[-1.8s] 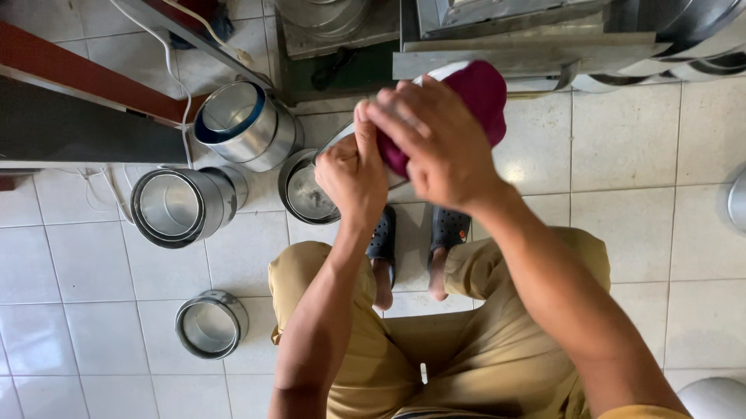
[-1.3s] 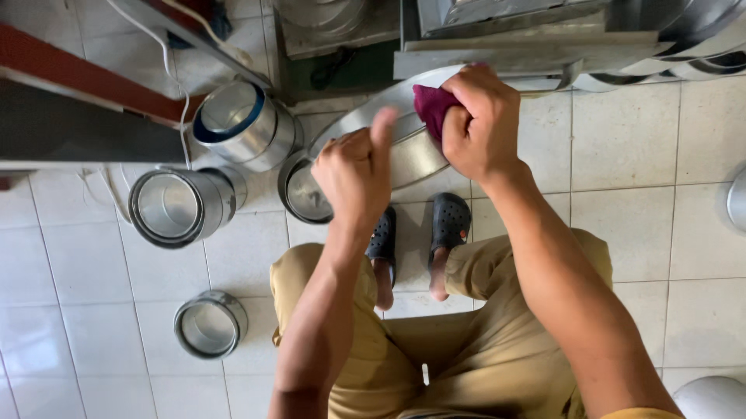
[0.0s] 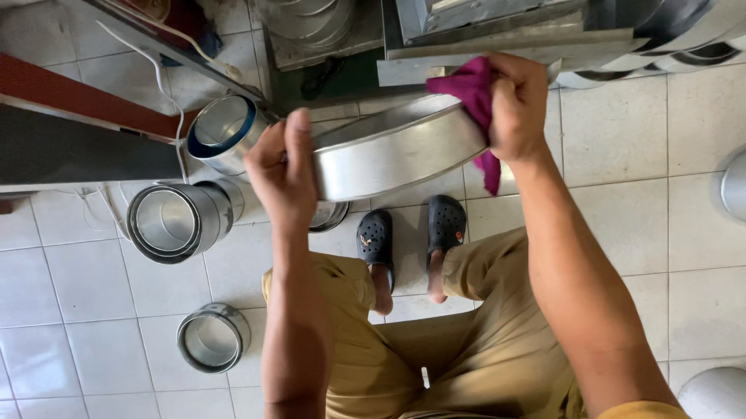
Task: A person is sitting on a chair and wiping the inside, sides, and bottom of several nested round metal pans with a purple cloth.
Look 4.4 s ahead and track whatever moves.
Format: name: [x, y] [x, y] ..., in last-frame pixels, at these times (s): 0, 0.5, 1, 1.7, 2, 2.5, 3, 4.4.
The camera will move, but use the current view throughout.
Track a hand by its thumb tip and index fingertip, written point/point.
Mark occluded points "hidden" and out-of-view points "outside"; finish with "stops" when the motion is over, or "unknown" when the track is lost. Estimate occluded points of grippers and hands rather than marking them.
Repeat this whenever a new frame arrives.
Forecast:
large round metal pan: [399, 148] [370, 136] [385, 131] [386, 143] [389, 146] [378, 140] [391, 140] [354, 97]
purple cloth: [476, 99] [425, 116] [440, 90] [452, 91] [422, 117] [414, 116] [456, 93] [450, 129]
left hand: [306, 123]/[306, 175] [320, 138]/[344, 196] [299, 148]/[314, 206] [290, 144]/[311, 196] [359, 129]/[347, 183] [317, 121]/[322, 186] [301, 118]/[293, 183] [295, 160]/[264, 100]
right hand: [495, 89]/[490, 109] [449, 90]/[429, 38] [463, 85]/[429, 39] [472, 79]/[435, 61] [422, 90]/[403, 98] [420, 99]/[404, 67] [471, 66]/[450, 28] [476, 71]/[459, 117]

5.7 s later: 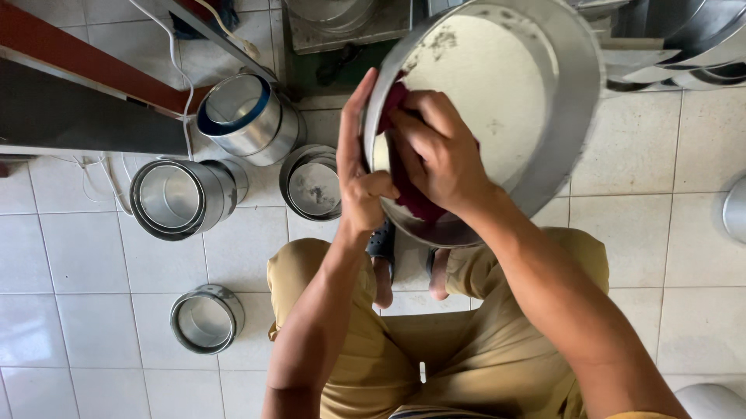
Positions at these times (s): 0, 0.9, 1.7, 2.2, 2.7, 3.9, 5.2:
large round metal pan: [483, 119] [486, 121] [450, 103] [477, 94] [487, 105] [455, 96] [504, 125]
purple cloth: [408, 163] [457, 149] [417, 189] [413, 174] [494, 102] [401, 145] [450, 127]
left hand: [392, 199]/[372, 80] [405, 198]/[387, 81] [343, 121]/[335, 62] [383, 117]/[367, 63] [447, 157]/[421, 82] [394, 170]/[371, 87] [419, 164]/[412, 120]
right hand: [399, 132]/[389, 119] [398, 136]/[395, 111] [378, 208]/[372, 210] [401, 168]/[398, 168] [504, 90]/[492, 53] [381, 186]/[383, 164] [535, 130]/[503, 94]

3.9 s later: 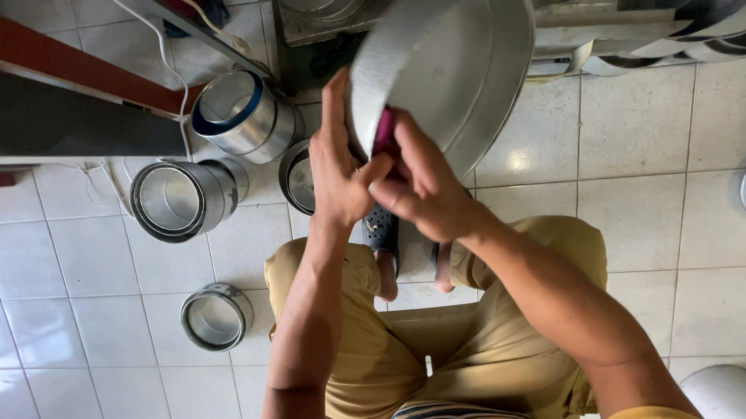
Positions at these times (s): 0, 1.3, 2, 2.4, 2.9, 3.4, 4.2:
large round metal pan: [443, 84] [496, 113] [458, 79] [490, 88] [497, 99] [475, 113] [434, 72]
purple cloth: [388, 140] [438, 119] [392, 146] [445, 102] [453, 89] [407, 135] [381, 162]
left hand: [384, 166]/[355, 79] [410, 158]/[400, 111] [391, 154]/[372, 123] [428, 159]/[401, 119] [437, 151]/[380, 113] [398, 132]/[386, 106] [352, 110]/[346, 74]
right hand: [370, 184]/[371, 160] [529, 117]/[493, 80] [379, 197]/[373, 153] [481, 121]/[451, 70] [597, 57]/[497, 40] [509, 126]/[434, 81] [376, 193]/[349, 169]

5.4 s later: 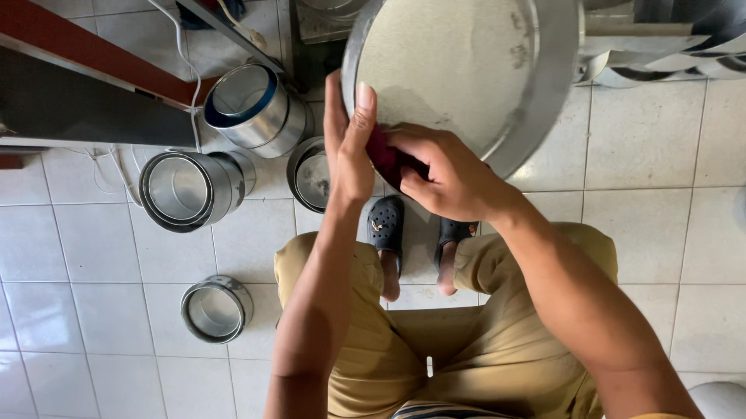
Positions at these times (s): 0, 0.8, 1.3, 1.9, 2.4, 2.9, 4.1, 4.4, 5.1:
large round metal pan: [463, 79] [473, 96] [457, 93] [430, 56] [394, 87] [389, 112] [393, 121] [405, 108] [394, 115]
purple cloth: [394, 161] [396, 172] [370, 140] [335, 77] [410, 119] [445, 131] [416, 120] [429, 162] [432, 173]
left hand: [376, 102]/[374, 79] [385, 99]/[368, 70] [336, 94]/[333, 74] [389, 100]/[335, 60] [409, 108]/[392, 84] [443, 116]/[449, 86] [409, 120]/[421, 72] [465, 164]/[507, 141] [479, 178]/[495, 150]
right hand: [405, 177]/[383, 170] [392, 185]/[368, 162] [623, 32]/[623, 18] [532, 70]/[516, 61] [488, 100]/[476, 56] [485, 114]/[477, 96] [492, 109]/[469, 91] [505, 95]/[474, 85] [495, 106]/[477, 111]

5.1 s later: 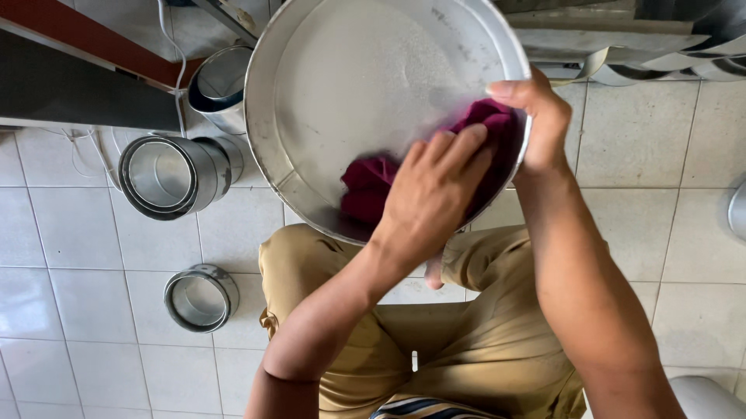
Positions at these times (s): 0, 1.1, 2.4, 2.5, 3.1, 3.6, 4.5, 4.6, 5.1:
large round metal pan: [388, 107] [453, 53] [399, 100] [384, 111] [380, 123] [441, 69] [404, 108] [427, 104] [471, 80]
purple cloth: [425, 169] [377, 104] [403, 117] [375, 98] [371, 101] [395, 142] [452, 126] [463, 123] [486, 92]
left hand: [474, 176]/[491, 148] [399, 156]/[420, 129] [479, 143]/[486, 93] [464, 118]/[455, 59] [453, 134]/[465, 84] [421, 199]/[468, 191] [402, 120]/[418, 102] [319, 95]/[309, 79] [361, 94]/[344, 85]
right hand: [493, 101]/[474, 106] [573, 64]/[552, 32] [499, 102]/[470, 61] [485, 110]/[461, 76] [481, 117]/[458, 83] [566, 79]/[541, 51] [513, 78]/[491, 63] [540, 76]/[533, 70] [490, 74]/[505, 44]

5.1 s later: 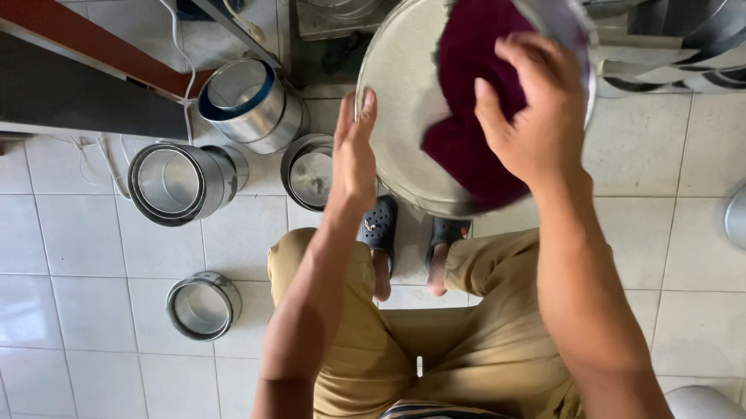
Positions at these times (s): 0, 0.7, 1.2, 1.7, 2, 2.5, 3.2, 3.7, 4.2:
large round metal pan: [476, 93] [506, 134] [455, 105] [477, 126] [471, 120] [499, 131] [447, 113] [423, 62] [434, 102]
purple cloth: [490, 105] [494, 123] [505, 72] [516, 88] [450, 140] [430, 162] [413, 172] [429, 140] [418, 185]
left hand: [371, 106]/[353, 98] [395, 159]/[404, 149] [359, 151]/[352, 134] [375, 152]/[370, 128] [369, 141]/[367, 120] [403, 154]/[398, 133] [337, 108]/[343, 105] [373, 157]/[357, 142] [357, 153]/[348, 134]
right hand: [494, 88]/[508, 61] [444, 162]/[410, 112] [493, 98]/[474, 50] [489, 80]/[474, 67] [393, 184]/[393, 189] [413, 136]/[410, 123] [360, 240]/[348, 186] [411, 198]/[403, 196] [416, 218]/[401, 206]

